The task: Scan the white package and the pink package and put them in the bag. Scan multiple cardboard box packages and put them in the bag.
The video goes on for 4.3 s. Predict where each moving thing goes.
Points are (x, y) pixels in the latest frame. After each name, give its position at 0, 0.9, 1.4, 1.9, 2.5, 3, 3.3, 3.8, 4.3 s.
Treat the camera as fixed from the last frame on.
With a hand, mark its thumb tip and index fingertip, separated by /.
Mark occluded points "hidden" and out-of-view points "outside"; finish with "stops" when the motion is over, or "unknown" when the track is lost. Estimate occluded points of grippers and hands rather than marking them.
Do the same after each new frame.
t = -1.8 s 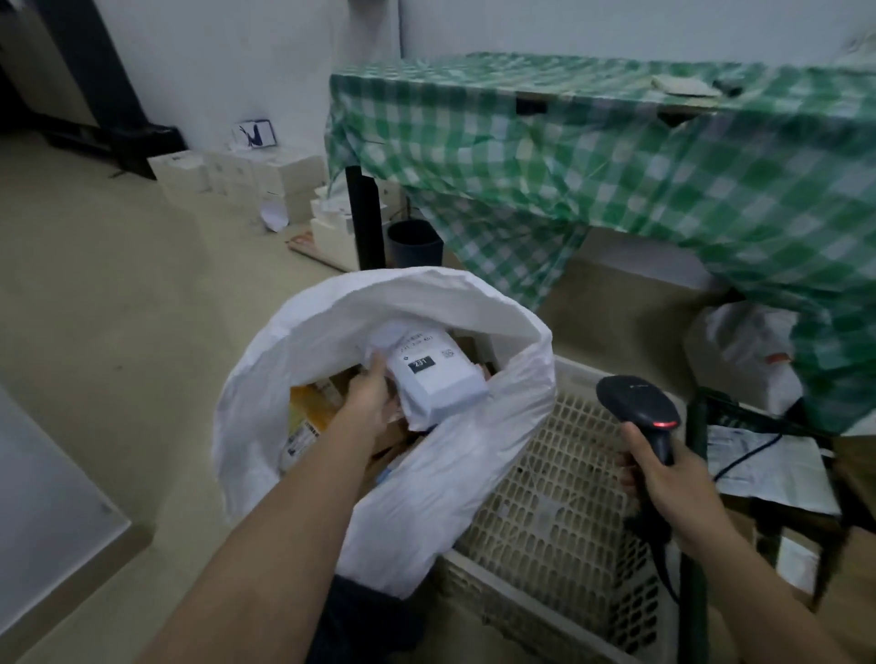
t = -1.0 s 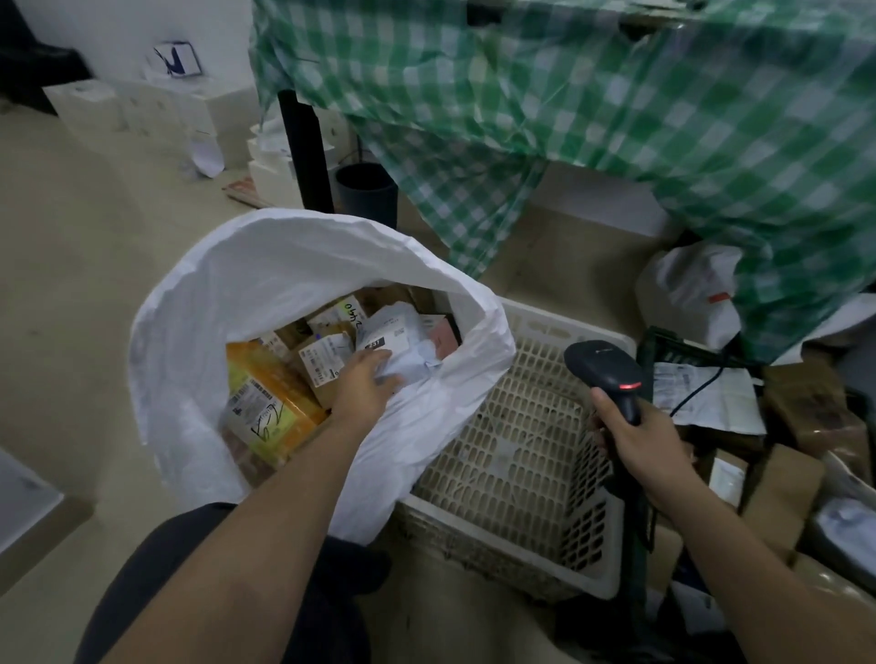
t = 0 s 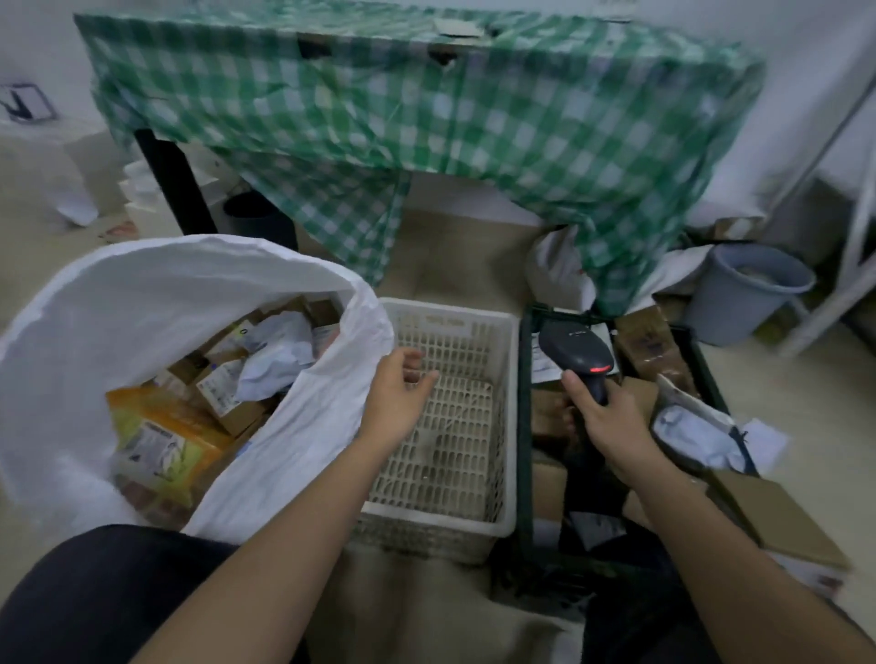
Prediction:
black handheld barcode scanner: (584, 367) (753, 410) (804, 428) (688, 411) (546, 353) (423, 338) (436, 347) (452, 354) (480, 353)
cardboard box with red-printed tape: (780, 527) (780, 527) (780, 527) (780, 527) (710, 407) (525, 421) (524, 439) (549, 426) (557, 441)
left hand: (433, 368)/(424, 356) (665, 474)/(660, 448) (702, 455)/(698, 445) (687, 465)/(678, 427) (558, 400)/(553, 375) (441, 376)/(436, 353) (455, 384)/(450, 365) (467, 395)/(464, 374) (492, 397)/(489, 375)
right hand: (564, 373)/(565, 393) (736, 399)/(716, 413) (784, 416)/(762, 421) (710, 452)/(706, 426) (679, 455)/(749, 399) (540, 484)/(544, 405) (530, 514)/(534, 448) (555, 475)/(559, 411) (559, 477)/(560, 431)

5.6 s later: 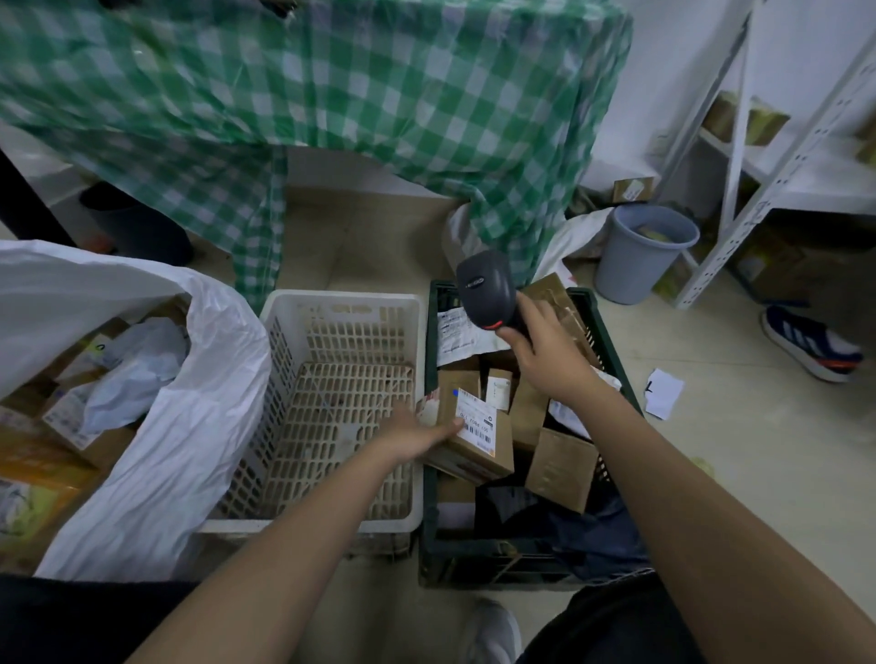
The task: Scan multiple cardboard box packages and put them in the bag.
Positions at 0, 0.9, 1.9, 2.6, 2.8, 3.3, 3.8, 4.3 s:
black handheld barcode scanner: (495, 301) (381, 335) (393, 321) (395, 377) (395, 377) (392, 371) (317, 325) (324, 322)
cardboard box with red-printed tape: (468, 434) (341, 439) (317, 367) (317, 368) (320, 367) (317, 368) (121, 414) (142, 333)
left hand: (464, 418)/(402, 399) (328, 384)/(314, 350) (275, 385)/(266, 362) (291, 381)/(271, 363) (292, 380)/(273, 361) (285, 382)/(267, 363) (56, 454)/(22, 438) (100, 332)/(57, 329)
right hand: (502, 324)/(503, 288) (349, 375)/(369, 363) (369, 340)/(382, 338) (390, 399)/(408, 417) (392, 398)/(411, 420) (389, 391)/(406, 412) (299, 337)/(311, 364) (305, 336)/(320, 359)

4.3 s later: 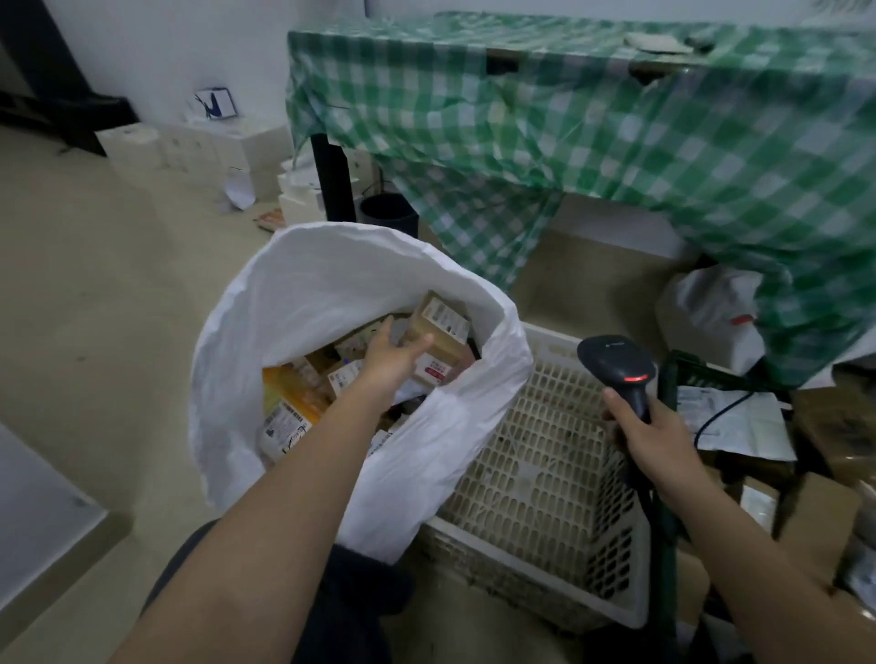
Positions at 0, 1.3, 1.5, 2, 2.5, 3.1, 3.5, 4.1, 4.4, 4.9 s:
black handheld barcode scanner: (624, 381) outside outside outside outside (770, 468) (748, 496) (787, 492) (788, 462) (766, 430)
cardboard box with red-printed tape: (441, 338) hidden hidden hidden (471, 354) stops
flat cardboard box with blue-marked label: (758, 505) (758, 505) (758, 514) (752, 521) (751, 512) (652, 502) (691, 538) (703, 521) (671, 420) (651, 437)
left hand: (430, 333)/(391, 319) (769, 529)/(741, 509) (776, 537)/(744, 516) (766, 552)/(752, 536) (724, 514)/(727, 501) (606, 521)/(634, 499) (638, 540)/(667, 505) (676, 513)/(664, 523) (661, 458)/(650, 453) (617, 446)/(596, 444)
right hand: (605, 390)/(603, 414) outside outside outside outside (738, 477)/(748, 490) (721, 504)/(730, 507) (754, 499)/(751, 509) (741, 459)/(745, 469) (704, 442)/(715, 431)

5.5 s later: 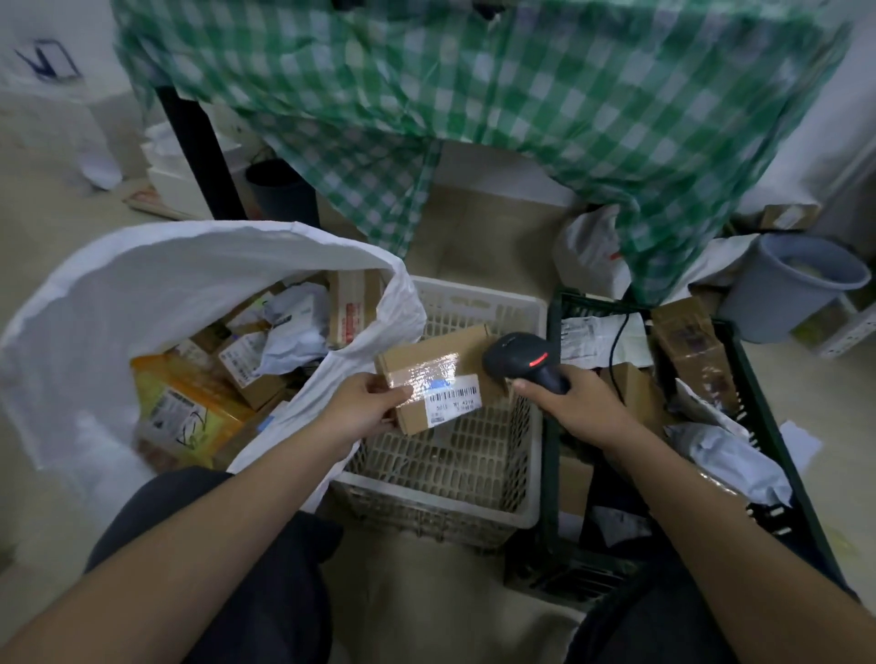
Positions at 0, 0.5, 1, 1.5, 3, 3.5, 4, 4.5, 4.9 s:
black handheld barcode scanner: (531, 367) (521, 419) (529, 414) (530, 412) (487, 331) (674, 363) (716, 373) (714, 362) (709, 347)
flat cardboard box with blue-marked label: (441, 378) (434, 374) (434, 365) (437, 367) (242, 320) stops
long cardboard box with yellow-marked label: (638, 394) (638, 394) (638, 394) (638, 394) (638, 394) (638, 394) (638, 394) (641, 430) (602, 363)
left hand: (410, 388)/(406, 387) (409, 401)/(405, 401) (419, 398)/(415, 396) (422, 400)/(417, 397) (312, 355)/(314, 345) (534, 385)/(528, 376) (630, 440)/(607, 422) (640, 428)/(603, 401) (570, 403)/(562, 347)
right hand: (514, 382)/(527, 387) (522, 437)/(525, 450) (532, 432)/(535, 450) (532, 430)/(536, 451) (478, 342)/(477, 357) (664, 370)/(654, 383) (708, 373)/(693, 387) (700, 364)/(691, 384) (693, 350)/(681, 368)

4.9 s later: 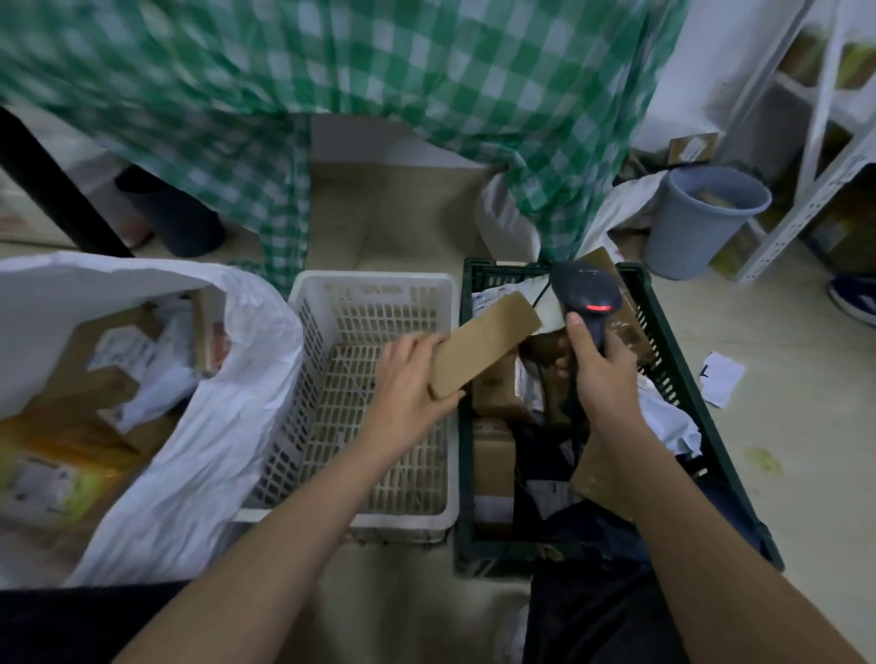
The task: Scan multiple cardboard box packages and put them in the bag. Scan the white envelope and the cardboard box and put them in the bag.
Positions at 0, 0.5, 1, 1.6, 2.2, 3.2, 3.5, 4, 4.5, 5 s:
black handheld barcode scanner: (589, 308) (546, 347) (508, 351) (451, 413) (435, 414) (314, 327) (319, 337) (436, 337) (584, 299) (582, 292)
long cardboard box with yellow-marked label: (483, 345) (474, 398) (456, 404) (383, 387) (378, 389) (79, 433) (108, 340) (142, 334) stops
left hand: (460, 393)/(444, 333) (455, 431)/(457, 411) (430, 425)/(425, 419) (341, 387)/(334, 372) (330, 387)/(330, 370) outside (26, 377)/(12, 373) (240, 359)/(242, 352) (481, 361)/(472, 349) (500, 334)/(497, 324)
right hand: (573, 315)/(565, 335) (534, 355)/(532, 367) (495, 362)/(497, 373) (456, 437)/(463, 426) (443, 437)/(460, 434) (308, 354)/(323, 365) (310, 361)/(321, 360) (427, 358)/(432, 361) (567, 305)/(563, 330) (570, 296)/(567, 314)

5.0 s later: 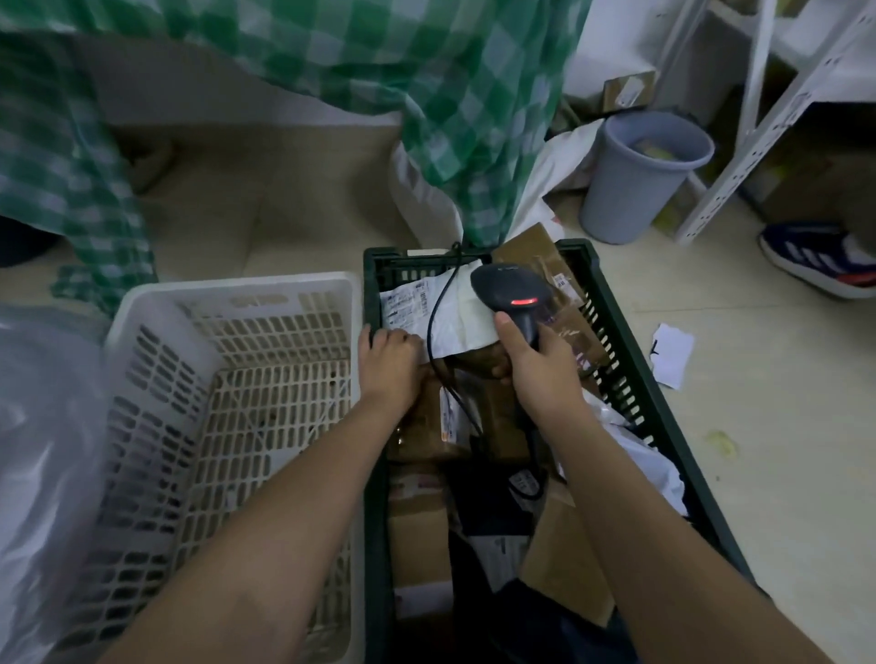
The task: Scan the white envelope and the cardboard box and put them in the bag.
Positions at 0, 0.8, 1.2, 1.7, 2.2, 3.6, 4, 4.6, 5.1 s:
black handheld barcode scanner: (517, 304) (496, 317) (403, 413) (313, 377) (283, 358) (433, 412) (284, 449) outside (70, 656)
flat white envelope: (438, 311) (311, 385) (247, 419) (196, 446) (209, 445) (398, 552) (222, 528) outside (15, 582)
left hand: (418, 354)/(415, 339) (354, 443)/(351, 432) (281, 466)/(257, 438) (247, 485)/(214, 477) (218, 465)/(204, 460) (354, 535)/(312, 480) (169, 516)/(153, 502) outside (10, 600)/outside
right hand: (501, 311)/(499, 336) (476, 322)/(466, 358) (386, 428)/(389, 454) (294, 396)/(326, 420) (270, 374)/(300, 392) (410, 433)/(421, 449) (266, 476)/(297, 507) outside outside

